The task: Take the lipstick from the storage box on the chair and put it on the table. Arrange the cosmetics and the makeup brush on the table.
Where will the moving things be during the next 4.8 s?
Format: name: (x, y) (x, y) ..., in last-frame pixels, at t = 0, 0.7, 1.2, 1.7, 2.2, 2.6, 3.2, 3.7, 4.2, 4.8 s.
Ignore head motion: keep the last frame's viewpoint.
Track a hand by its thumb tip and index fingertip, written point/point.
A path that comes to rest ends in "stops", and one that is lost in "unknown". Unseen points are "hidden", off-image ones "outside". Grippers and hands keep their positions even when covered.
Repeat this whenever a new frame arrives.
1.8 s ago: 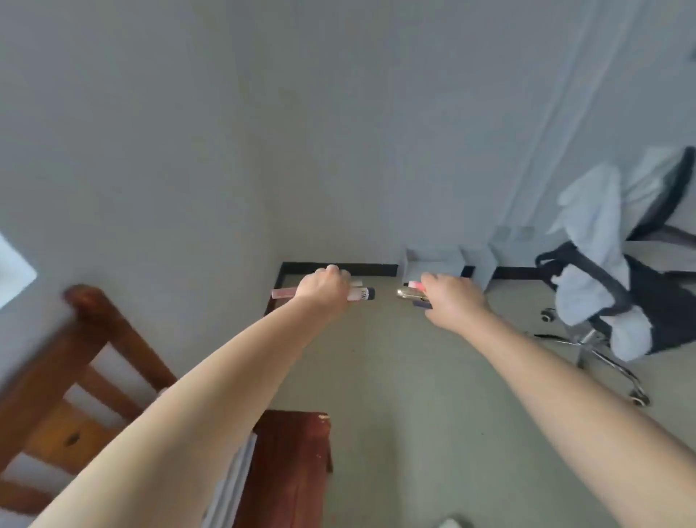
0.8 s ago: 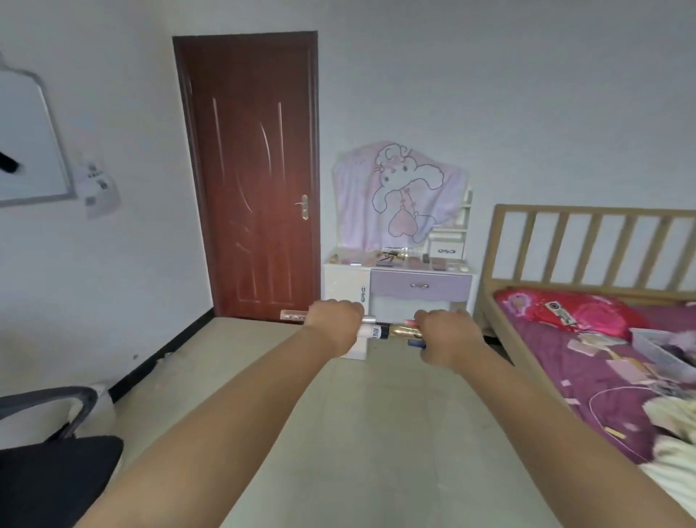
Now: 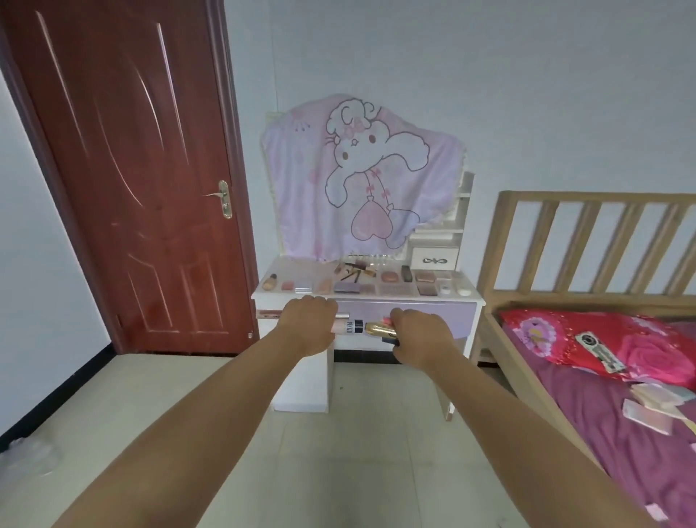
bunch of lip gloss and small white tube: (337, 323) (288, 249) (279, 255) (273, 265) (290, 267) (299, 265) (293, 265) stops
bunch of gold, navy and pink lipsticks: (383, 330) (329, 250) (303, 263) (292, 269) (308, 265) stops
beige foundation bottle with black cap: (270, 283) (270, 283) (270, 283) (270, 283) (270, 283) (270, 283) (270, 283) (266, 285) (280, 240) (278, 174)
left hand: (326, 324)/(325, 307) (284, 252)/(281, 249) (276, 258)/(275, 256) (269, 269)/(271, 268) (288, 269)/(291, 267) (296, 270)/(300, 267) (258, 280)/(258, 277) (257, 290)/(253, 286) (279, 241)/(277, 238) (280, 180)/(278, 181)
right hand: (400, 340)/(394, 322) (338, 254)/(336, 250) (306, 271)/(308, 269) (295, 276)/(299, 275) (312, 270)/(319, 265) (310, 278)/(317, 272) (277, 274)/(280, 275) (271, 273)/(273, 276) (289, 233)/(286, 235) (286, 164)/(287, 170)

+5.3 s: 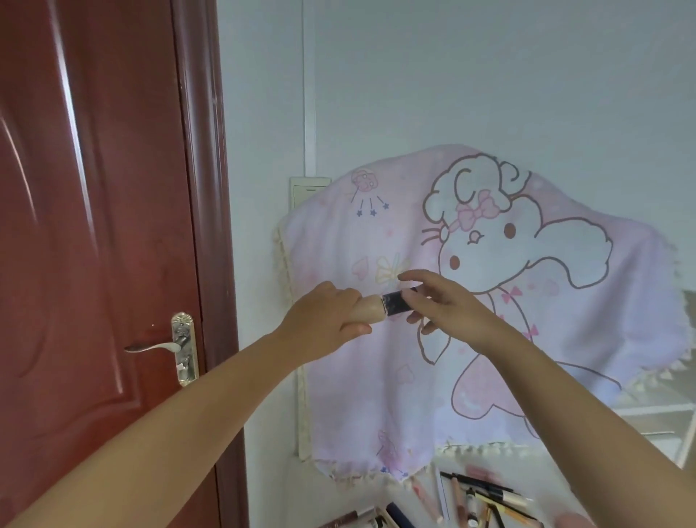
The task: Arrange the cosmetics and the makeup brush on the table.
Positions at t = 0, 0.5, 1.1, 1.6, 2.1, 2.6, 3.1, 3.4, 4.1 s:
beige foundation bottle with black cap: (375, 308) (362, 291) (352, 307) (366, 319) (370, 337) (351, 380) outside outside outside
left hand: (369, 320)/(354, 302) (356, 302)/(343, 285) (348, 319)/(327, 306) (361, 329)/(344, 316) (366, 347)/(350, 328) (345, 390)/(332, 375) outside outside outside
right hand: (397, 291)/(391, 287) (389, 265)/(385, 285) (384, 308)/(377, 290) (395, 322)/(391, 295) (393, 334)/(388, 303) (379, 392)/(387, 333) outside outside outside

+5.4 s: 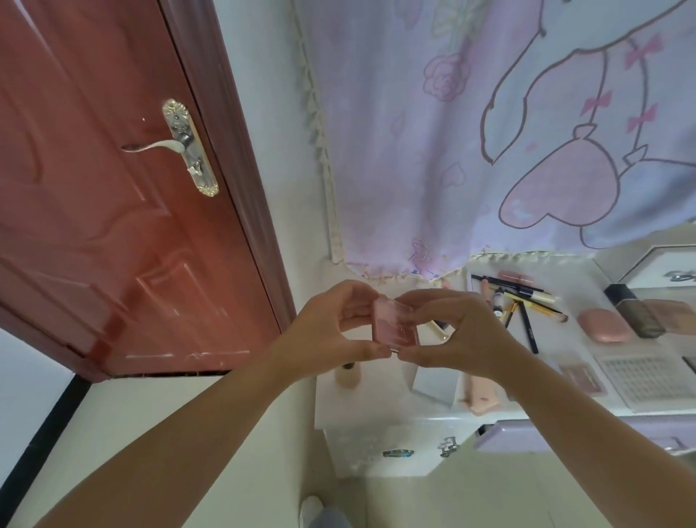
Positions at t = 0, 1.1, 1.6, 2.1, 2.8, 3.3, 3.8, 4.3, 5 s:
pink blush compact with clear lid: (394, 324) (380, 392) stops
square silver contour compact: (436, 382) (436, 382) (424, 377) (426, 379) (495, 328) (499, 303) (458, 313) (457, 322) (442, 387)
left hand: (387, 357)/(383, 301) (374, 415)/(367, 400) (371, 406)/(362, 398) (377, 408)/(375, 398) (477, 348)/(483, 309) (482, 310)/(477, 289) (456, 332)/(459, 289) (442, 342)/(445, 301) (434, 421)/(426, 378)
right hand: (399, 357)/(395, 327) (390, 358)/(384, 365) (410, 368)/(410, 351) (424, 402)/(428, 379) (492, 356)/(493, 335) (502, 318)/(505, 322) (478, 344)/(482, 342) (458, 359)/(459, 310) (457, 396)/(449, 380)

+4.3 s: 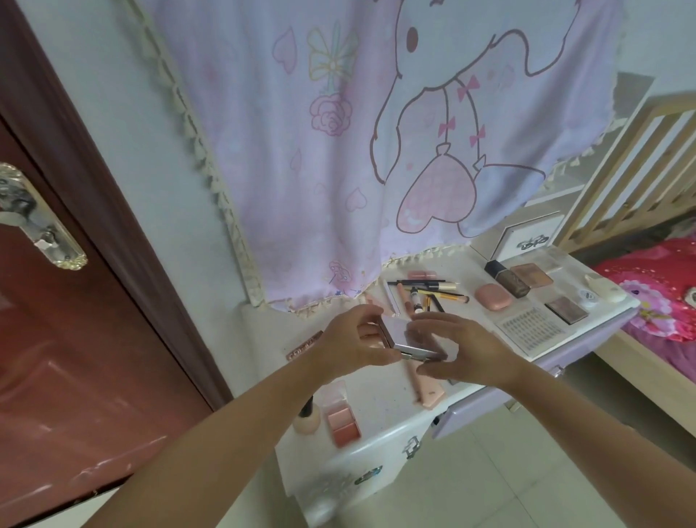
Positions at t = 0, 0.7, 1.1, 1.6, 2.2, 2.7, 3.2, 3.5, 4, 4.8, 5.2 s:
square silver contour compact: (411, 339) (400, 404) (393, 396) (384, 391) stops
peach cosmetic tube: (427, 385) (427, 385) (427, 385) (427, 385) (429, 381) (446, 360) (463, 267) (501, 233) (505, 224) (453, 326) (438, 374)
left hand: (399, 360)/(385, 318) (403, 432)/(382, 394) (396, 425)/(388, 403) (375, 438)/(380, 430) (380, 418)/(375, 416) (417, 378)/(394, 368) (431, 281)/(409, 278) (446, 256)/(441, 262) (443, 230)/(449, 240) (421, 334)/(429, 328) (431, 390)/(421, 388)
right hand: (415, 370)/(402, 324) (414, 400)/(402, 387) (395, 366)/(391, 370) (376, 352)/(374, 358) (401, 366)/(403, 349) (423, 341)/(415, 341) (439, 258)/(438, 260) (460, 235)/(468, 227) (450, 221)/(453, 203) (431, 305)/(415, 301) (415, 356)/(409, 358)

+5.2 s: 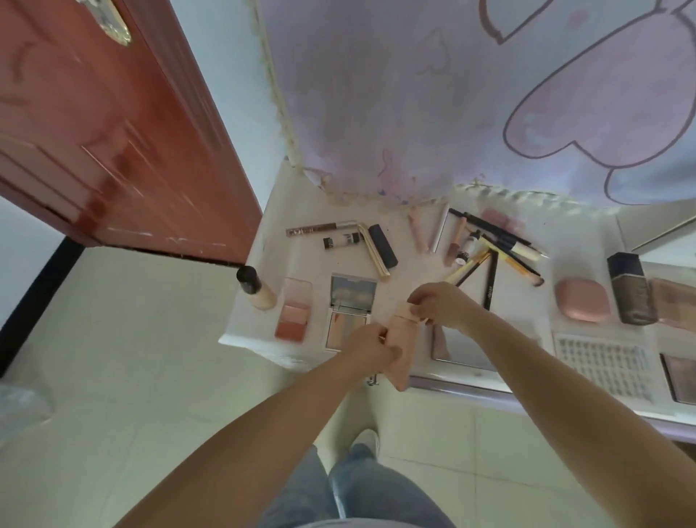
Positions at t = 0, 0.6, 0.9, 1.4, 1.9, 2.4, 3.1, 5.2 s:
peach cosmetic tube: (401, 342) (395, 326) (396, 325) (406, 344) stops
rectangular silver powder compact: (462, 347) (462, 347) (462, 341) (467, 339) (556, 234) (580, 173) (555, 227) (453, 336)
left hand: (395, 351)/(392, 342) (392, 336)/(377, 325) (389, 329)/(382, 310) (430, 339)/(420, 294) (503, 252)/(517, 184) (519, 133)/(544, 85) (511, 198)/(540, 120) (429, 352)/(421, 338)
right hand: (410, 307)/(404, 305) (421, 298)/(407, 290) (453, 355)/(444, 310) (469, 359)/(462, 325) (524, 277)/(536, 231) (545, 165)/(513, 142) (552, 210)/(523, 159) (515, 312)/(505, 292)

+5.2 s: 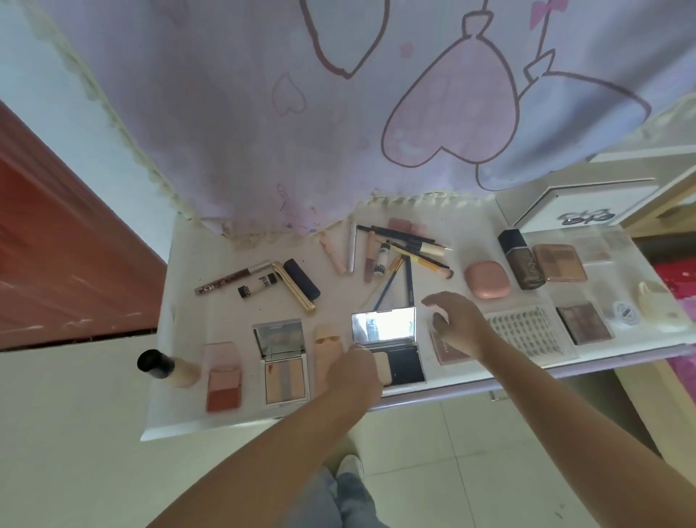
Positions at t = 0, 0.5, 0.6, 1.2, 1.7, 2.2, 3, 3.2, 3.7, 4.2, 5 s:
small four-color eyeshadow palette: (447, 347) (447, 348) (452, 348) (608, 289) (687, 191) (681, 200) (692, 196) (670, 209) (540, 273) (466, 361) (463, 353)
left hand: (369, 373)/(359, 360) (357, 341)/(356, 328) (372, 345)/(372, 326) (562, 308)/(590, 253) (651, 188)/(645, 183) (630, 227)/(638, 199) (636, 223)/(637, 203) (628, 237)/(631, 221) (515, 301)/(518, 265) (461, 381)/(438, 361) (454, 368)/(439, 369)
right hand: (434, 311)/(421, 293) (453, 368)/(449, 327) (450, 372)/(452, 327) (597, 342)/(614, 301) (670, 220)/(667, 205) (655, 207)/(685, 191) (657, 228)/(695, 188) (638, 239)/(664, 198) (541, 227)/(536, 243) (461, 308)/(456, 322) (519, 308)/(504, 293)

